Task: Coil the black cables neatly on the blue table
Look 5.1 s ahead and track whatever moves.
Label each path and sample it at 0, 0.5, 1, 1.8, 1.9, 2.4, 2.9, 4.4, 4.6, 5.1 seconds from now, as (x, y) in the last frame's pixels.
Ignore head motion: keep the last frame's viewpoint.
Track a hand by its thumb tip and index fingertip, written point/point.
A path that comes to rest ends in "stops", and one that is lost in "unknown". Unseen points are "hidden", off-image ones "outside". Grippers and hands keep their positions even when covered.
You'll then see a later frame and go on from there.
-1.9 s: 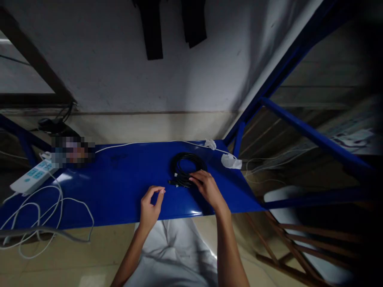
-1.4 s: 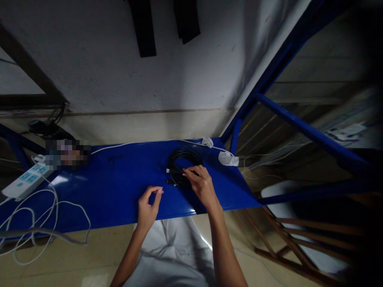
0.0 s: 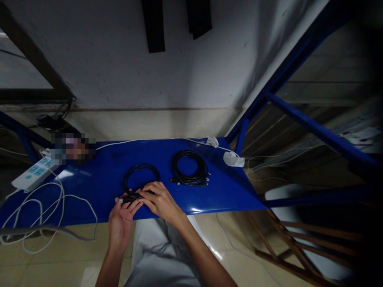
coiled black cable: (141, 181) (140, 179) (159, 179) (166, 179) (165, 179) (163, 176) stops
stack of black cable coils: (190, 168) (189, 167) (201, 158) stops
left hand: (120, 195)/(129, 192) (134, 193)/(126, 186) (152, 191)/(145, 182) (147, 188)/(145, 182) (147, 187)/(146, 182) (131, 174)/(130, 169) (120, 168)/(121, 165) (165, 200)/(172, 190) (166, 198)/(170, 185) (162, 188)/(164, 187)
right hand: (140, 202)/(137, 193) (176, 184)/(176, 169) (190, 167)/(190, 158) (171, 199)/(166, 190) (176, 197)/(167, 193) (184, 193)/(167, 185) (186, 189)/(181, 183) (169, 195)/(167, 194) (171, 192)/(168, 193) (172, 191)/(170, 191)

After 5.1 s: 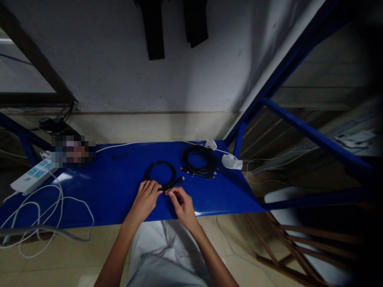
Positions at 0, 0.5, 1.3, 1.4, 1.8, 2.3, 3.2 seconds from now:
left hand: (161, 191)/(162, 189) (165, 191)/(169, 185) (167, 190)/(169, 190) (169, 191)/(170, 189) (169, 188)/(171, 185) (170, 189)/(172, 186) (166, 190)/(170, 188)
right hand: (171, 193)/(168, 193) (170, 194)/(167, 192) (171, 193)/(168, 193) (171, 193)/(169, 193) (171, 193)/(175, 187) (171, 193)/(174, 187) (170, 193)/(167, 189)

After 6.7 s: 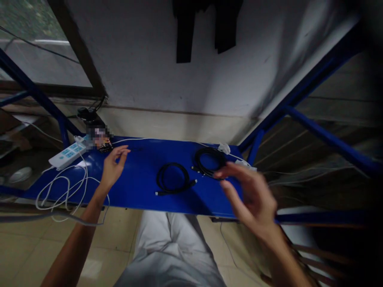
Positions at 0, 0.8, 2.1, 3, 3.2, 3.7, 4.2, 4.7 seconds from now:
left hand: (125, 154)/(126, 147) (141, 152)/(144, 150) (172, 152)/(172, 150) (170, 159)/(171, 160) (170, 161)/(172, 162) (171, 161)/(174, 162) stops
right hand: (219, 186)/(223, 170) (177, 167)/(175, 160) (172, 163)/(171, 159) (172, 163)/(172, 163) (172, 163)/(171, 162) (171, 163)/(172, 163) (173, 164)/(174, 164) (173, 165)/(175, 165)

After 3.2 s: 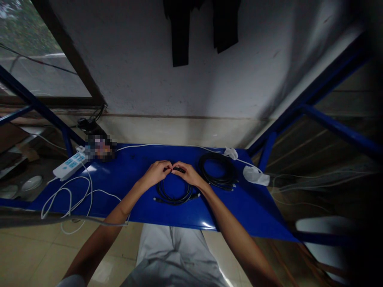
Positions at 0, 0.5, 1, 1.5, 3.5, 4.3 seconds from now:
left hand: (171, 169)/(173, 170) (172, 169)/(175, 170) (173, 169)/(173, 170) (175, 169)/(173, 169) (148, 264)/(142, 271) (176, 165)/(176, 163)

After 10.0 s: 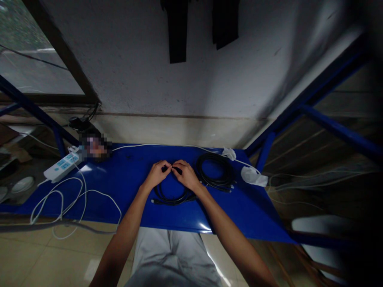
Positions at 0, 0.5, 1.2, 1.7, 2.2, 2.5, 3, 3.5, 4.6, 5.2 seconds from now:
coiled black cable: (172, 187) (172, 186) (165, 180) (165, 180) (165, 180) (166, 180) (166, 171) stops
loosely looped black cable: hidden hidden hidden hidden hidden (216, 165) (220, 163) (253, 154) (208, 188) (191, 202)
left hand: (171, 167)/(172, 168) (171, 170)/(173, 168) (164, 167)/(165, 164) (156, 161)/(157, 160) (158, 164)/(159, 162) (165, 196)/(164, 179) (164, 185)/(164, 171) (189, 200)/(189, 182) (196, 212)/(202, 209) (188, 232)/(195, 230)
right hand: (173, 169)/(170, 168) (173, 169)/(171, 169) (196, 180)/(198, 168) (215, 185)/(211, 179) (220, 182)/(214, 177) (221, 181)/(216, 177) (225, 175)/(222, 171) (255, 173)/(253, 168) (219, 225)/(209, 221) (195, 219)/(187, 215)

